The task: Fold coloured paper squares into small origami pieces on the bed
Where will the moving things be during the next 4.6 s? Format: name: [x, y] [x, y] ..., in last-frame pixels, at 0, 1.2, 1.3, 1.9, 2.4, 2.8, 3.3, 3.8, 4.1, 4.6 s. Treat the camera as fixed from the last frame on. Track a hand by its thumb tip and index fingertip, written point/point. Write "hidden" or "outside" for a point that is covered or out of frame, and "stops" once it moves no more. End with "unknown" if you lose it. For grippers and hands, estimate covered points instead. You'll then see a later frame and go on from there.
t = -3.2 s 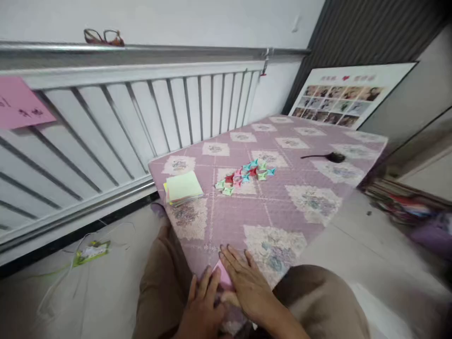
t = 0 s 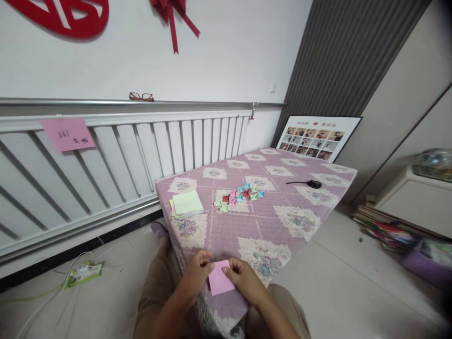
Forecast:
right hand: [223, 265]/[228, 275] [222, 271]/[224, 279] [223, 271]/[225, 279] [222, 276]/[221, 262] [223, 275]/[221, 263] [224, 275]/[221, 261] [225, 275]/[224, 275] [224, 279]/[218, 277] [229, 286]/[218, 277] [208, 302]/[204, 278]

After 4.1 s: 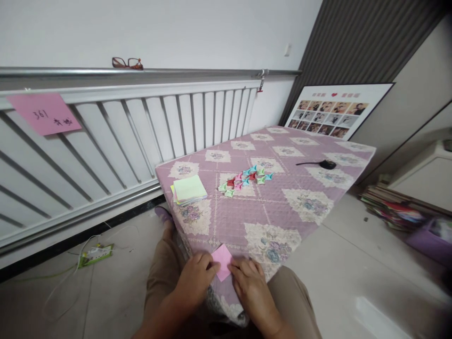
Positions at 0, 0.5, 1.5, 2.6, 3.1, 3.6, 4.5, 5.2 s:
left hand: [213, 274]/[220, 266] [214, 286]/[222, 273] [208, 283]/[222, 270] [215, 264]/[214, 262] [216, 263]/[222, 254] [223, 272]/[223, 271] [214, 286]/[224, 279] [213, 287]/[223, 279]
right hand: [237, 275]/[225, 266] [216, 290]/[210, 266] [231, 262]/[230, 265] [232, 263]/[229, 255] [235, 265]/[231, 265] [238, 271]/[228, 266] [228, 262]/[231, 257] [225, 261]/[224, 257]

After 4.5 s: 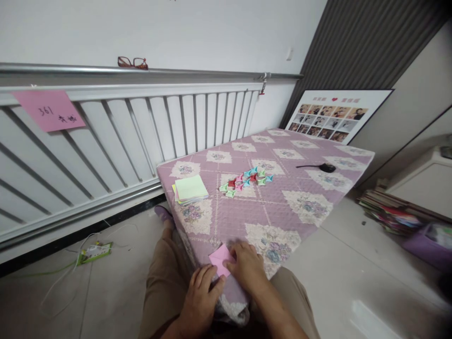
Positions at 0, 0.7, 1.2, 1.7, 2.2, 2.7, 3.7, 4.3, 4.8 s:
pink paper square: [221, 260] [222, 260] [224, 259] [228, 262] [229, 270] [229, 263] [228, 261] [230, 264] [231, 266]
left hand: [214, 284]/[224, 278] [214, 285]/[224, 277] [206, 278]/[215, 260] [217, 257]/[222, 260] [220, 269]/[222, 271] [220, 264]/[221, 269] [218, 260]/[219, 264] [222, 269]/[228, 265] [223, 268]/[228, 265]
right hand: [229, 260]/[232, 256] [226, 259]/[225, 256] [228, 258]/[227, 262] [231, 259]/[230, 259] [238, 276]/[233, 274] [238, 265]/[242, 274] [232, 280]/[226, 264] [230, 277]/[230, 249] [234, 274]/[227, 259]

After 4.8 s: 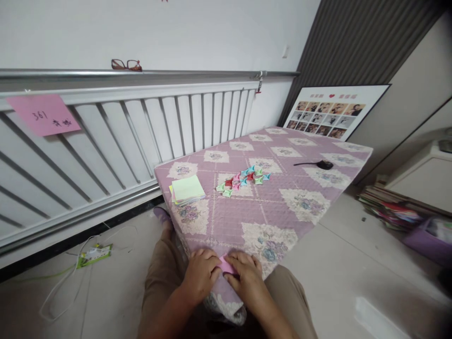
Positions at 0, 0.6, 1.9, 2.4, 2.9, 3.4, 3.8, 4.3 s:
left hand: [219, 268]/[223, 265] [218, 261]/[222, 264] [219, 259]/[222, 255] [218, 264]/[226, 255] [217, 262]/[222, 260] [219, 259]/[222, 258] [215, 261]/[220, 258] [214, 262]/[223, 256]
right hand: [229, 274]/[223, 259] [226, 259]/[225, 262] [230, 261]/[225, 261] [231, 262]/[227, 264] [234, 263]/[229, 259] [229, 257]/[223, 253] [229, 259]/[222, 253] [232, 266]/[225, 261]

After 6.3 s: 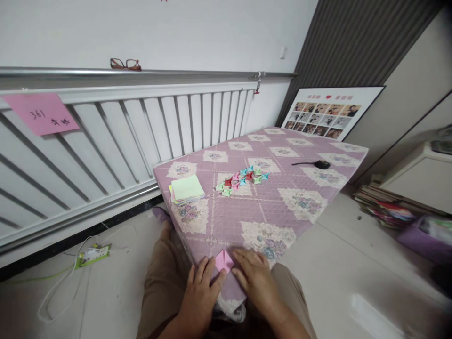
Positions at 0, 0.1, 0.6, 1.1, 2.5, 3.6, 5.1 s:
left hand: [214, 285]/[225, 272] [214, 285]/[225, 272] [213, 273]/[221, 265] [217, 261]/[218, 264] [218, 268]/[228, 255] [217, 263]/[226, 257] [217, 256]/[216, 261]
right hand: [234, 269]/[229, 254] [232, 270]/[223, 260] [229, 270]/[222, 264] [227, 262]/[225, 264] [226, 278]/[221, 261] [223, 270]/[222, 259] [230, 260]/[231, 267]

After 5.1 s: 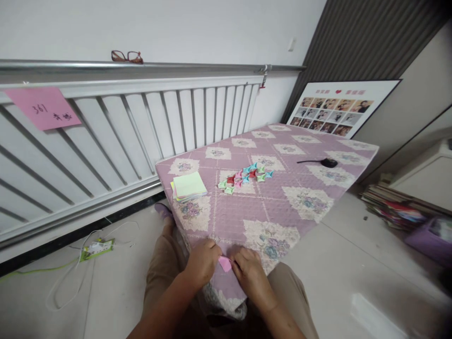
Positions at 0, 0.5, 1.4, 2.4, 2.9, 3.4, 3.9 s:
left hand: [219, 254]/[218, 259] [218, 262]/[220, 260] [219, 275]/[223, 262] [219, 266]/[219, 263] [222, 261]/[224, 260] [221, 263]/[223, 261] [220, 267]/[224, 267]
right hand: [232, 258]/[233, 265] [236, 264]/[227, 263] [232, 277]/[220, 261] [233, 269]/[229, 259] [233, 262]/[231, 262] [233, 265]/[233, 265] [233, 269]/[232, 270]

